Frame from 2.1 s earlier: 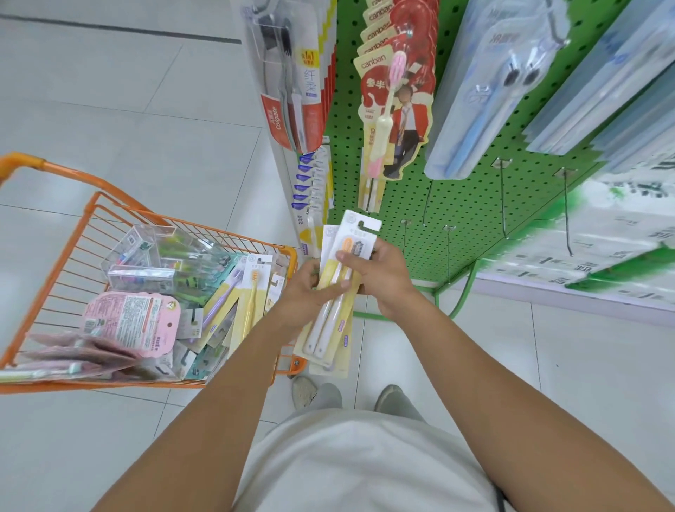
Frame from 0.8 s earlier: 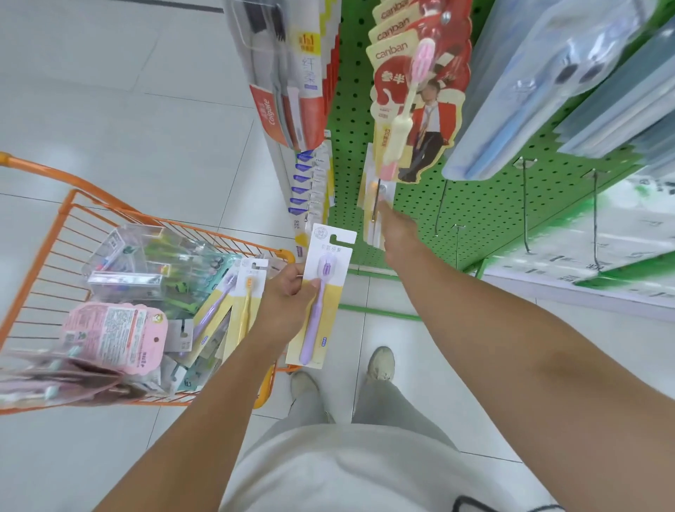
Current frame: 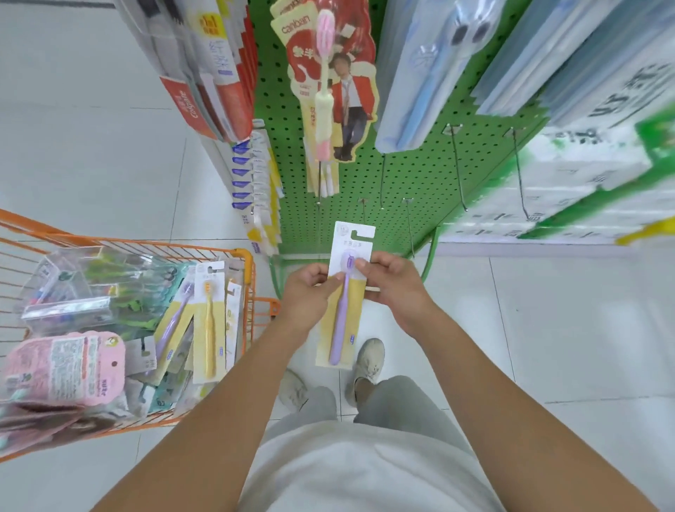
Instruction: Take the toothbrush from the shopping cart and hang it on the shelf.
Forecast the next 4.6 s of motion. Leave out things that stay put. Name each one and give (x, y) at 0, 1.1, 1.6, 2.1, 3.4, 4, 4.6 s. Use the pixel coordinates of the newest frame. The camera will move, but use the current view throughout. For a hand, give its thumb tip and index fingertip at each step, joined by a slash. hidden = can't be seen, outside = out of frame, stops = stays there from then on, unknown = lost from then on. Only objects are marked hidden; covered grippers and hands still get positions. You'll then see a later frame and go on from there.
purple toothbrush in yellow pack: (344, 296) (371, 205) (377, 170) stops
yellow toothbrush in yellow pack: (209, 322) (209, 322) (209, 322) (209, 322) (200, 323) (297, 309) (388, 270)
purple toothbrush in yellow pack: (173, 322) (173, 322) (173, 322) (173, 322) (171, 297) (275, 283) (329, 287)
left hand: (342, 277)/(343, 278) (338, 303)/(338, 297) (328, 318)/(327, 313) (233, 347)/(230, 347) (174, 312)/(154, 318) (299, 306)/(289, 290) (347, 269)/(343, 281)
right hand: (358, 263)/(355, 267) (395, 191)/(389, 199) (398, 174)/(405, 186) (319, 352)/(319, 352) (191, 314)/(201, 269) (307, 253)/(323, 221) (391, 240)/(390, 223)

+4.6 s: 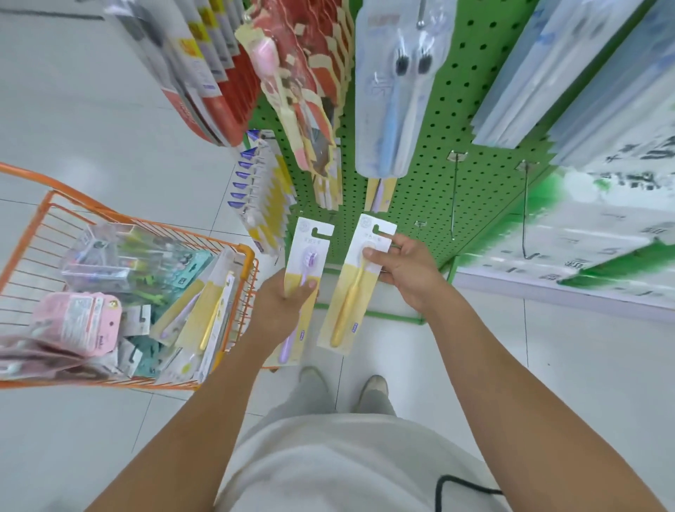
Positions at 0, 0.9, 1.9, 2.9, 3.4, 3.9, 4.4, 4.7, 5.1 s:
yellow toothbrush in yellow pack: (355, 285) (381, 197) (380, 193) hidden hidden hidden hidden hidden hidden
purple toothbrush in yellow pack: (299, 292) (316, 288) (361, 265) (379, 203) stops
blue toothbrush in yellow pack: hidden hidden hidden hidden hidden (147, 314) (128, 323) (135, 314) (197, 299)
yellow toothbrush in yellow pack: hidden hidden hidden hidden hidden (173, 308) (178, 311) (149, 287) (221, 295)
left hand: (312, 277)/(308, 288) (326, 269)/(322, 284) (331, 277)/(320, 273) (178, 336)/(173, 336) (192, 323)/(187, 308) (130, 304)/(137, 312) (114, 312)/(119, 306) (118, 299)/(128, 299) (190, 271)/(195, 279)
right hand: (363, 256)/(368, 240) (381, 191)/(387, 198) (365, 249)/(366, 242) (260, 336)/(263, 333) (216, 294)/(219, 297) (197, 275)/(208, 275) (185, 279)/(205, 274) (163, 269)/(185, 262) (230, 269)/(245, 248)

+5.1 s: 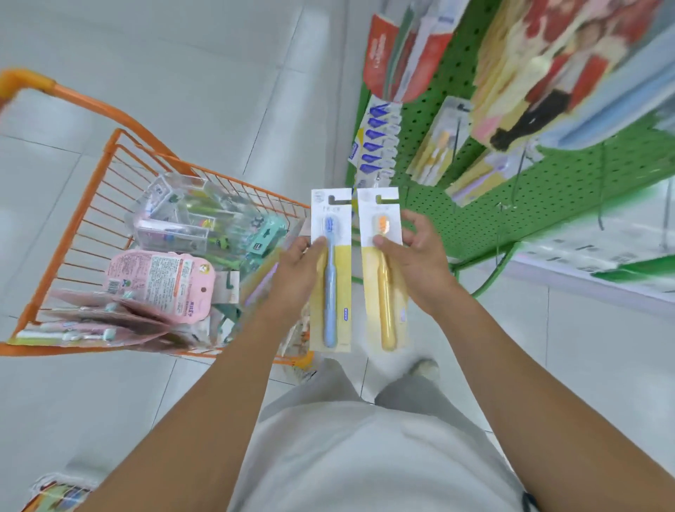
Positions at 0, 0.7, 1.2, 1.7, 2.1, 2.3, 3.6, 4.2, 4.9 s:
blue toothbrush in yellow pack: (331, 270) (481, 265) (440, 263) (462, 251) (467, 252) (481, 257) (495, 202) (488, 192) (488, 192)
yellow toothbrush in yellow pack: (383, 270) (560, 284) (519, 244) (518, 196) (531, 176) (531, 176) hidden hidden hidden
left hand: (325, 239)/(329, 248) (515, 258)/(508, 251) (469, 243)/(459, 242) (488, 235)/(486, 244) (494, 237)/(486, 242) (507, 242)/(501, 240) (457, 276)/(452, 267) (306, 322)/(294, 319) (286, 297)/(285, 289)
right hand: (374, 240)/(389, 218) (545, 245)/(529, 260) (500, 229)/(496, 226) (512, 174)/(510, 188) (526, 199)/(512, 218) (522, 237)/(511, 239) (514, 191)/(514, 191) (396, 316)/(396, 315) (320, 275)/(318, 263)

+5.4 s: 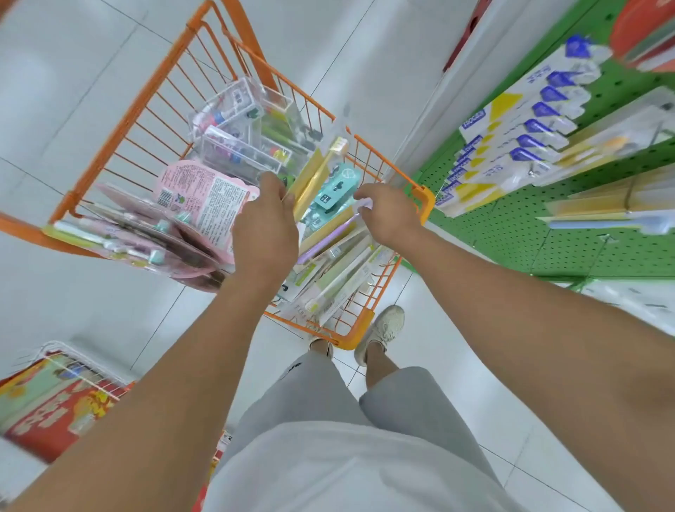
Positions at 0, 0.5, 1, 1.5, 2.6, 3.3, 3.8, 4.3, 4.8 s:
yellow toothbrush in yellow pack: (314, 174) (264, 170) (297, 200) (283, 209) (387, 211) (599, 328) (578, 295) (551, 281) (568, 289)
purple toothbrush in yellow pack: (329, 231) (341, 227) (376, 222) (352, 240) (461, 276) (656, 375) (659, 353) (625, 310) (647, 253)
left hand: (283, 191)/(279, 195) (242, 203)/(248, 198) (269, 223)/(275, 216) (258, 238)/(264, 231) (355, 230)/(366, 220) (655, 391)/(634, 347) (620, 336)/(604, 319) (583, 308)/(573, 301) (605, 309)/(598, 302)
right hand: (365, 206)/(358, 195) (372, 197)/(370, 201) (393, 237)/(377, 217) (360, 220)/(364, 227) (504, 276)/(479, 275) (674, 362)/outside outside (635, 282)/(641, 270) (674, 243)/(644, 251)

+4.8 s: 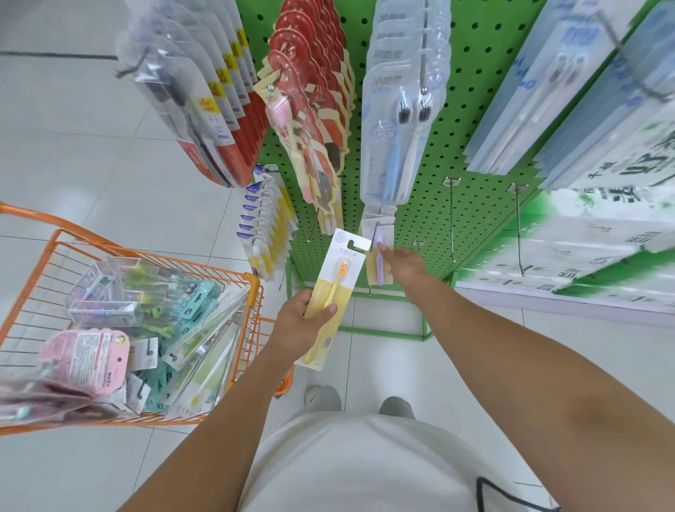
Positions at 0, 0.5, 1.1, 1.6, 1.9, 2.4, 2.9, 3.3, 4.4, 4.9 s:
yellow toothbrush in yellow pack: (332, 299) (350, 287) (360, 291) (366, 291) (376, 258) (368, 256) stops
purple toothbrush in yellow pack: (379, 251) (379, 227) (379, 227) (379, 227) hidden hidden hidden hidden hidden hidden
green-bristled white toothbrush pack: hidden hidden hidden hidden hidden hidden hidden hidden (109, 340) (96, 352)
blue-bristled white toothbrush pack: hidden hidden hidden hidden hidden hidden hidden hidden (202, 329) (144, 317)
left hand: (333, 304)/(330, 300) (356, 299)/(353, 294) (350, 287)/(352, 278) (347, 293)/(345, 280) (345, 295)/(345, 286) (308, 315)/(310, 307) (177, 357)/(172, 355) (163, 389)/(152, 369) (118, 339)/(116, 334) (112, 349)/(100, 339)
right hand: (379, 240)/(392, 248) (362, 269)/(363, 272) (373, 274)/(372, 277) (376, 276)/(374, 278) (387, 249)/(406, 261) (353, 289)/(355, 298) (206, 346)/(209, 343) (209, 358)/(203, 333) (207, 335)/(197, 325) (165, 297)/(160, 303)

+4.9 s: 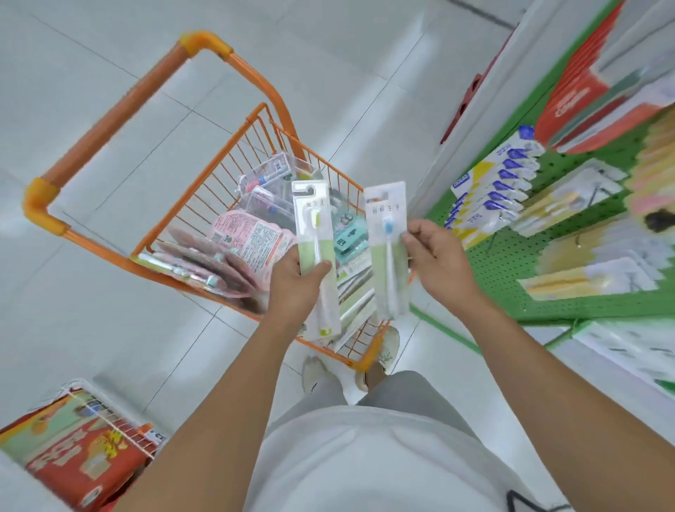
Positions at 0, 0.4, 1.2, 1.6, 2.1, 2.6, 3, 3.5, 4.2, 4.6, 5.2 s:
green-bristled white toothbrush pack: (316, 259) (442, 300) (654, 380) (657, 375) (644, 359) outside (664, 368) (662, 363) outside outside hidden
blue-bristled white toothbrush pack: (388, 250) (497, 326) outside outside outside outside outside outside hidden hidden hidden
left hand: (329, 262)/(326, 248) (465, 318)/(463, 296) outside outside outside/(654, 360) outside (661, 363)/(660, 365) (646, 355)/(643, 359) (615, 350)/(608, 354) (525, 337)/(528, 340) (337, 326)/(329, 307)
right hand: (405, 236)/(397, 239) (512, 308)/(508, 315) outside outside outside outside outside outside outside (638, 363)/(628, 362) (369, 319)/(362, 293)

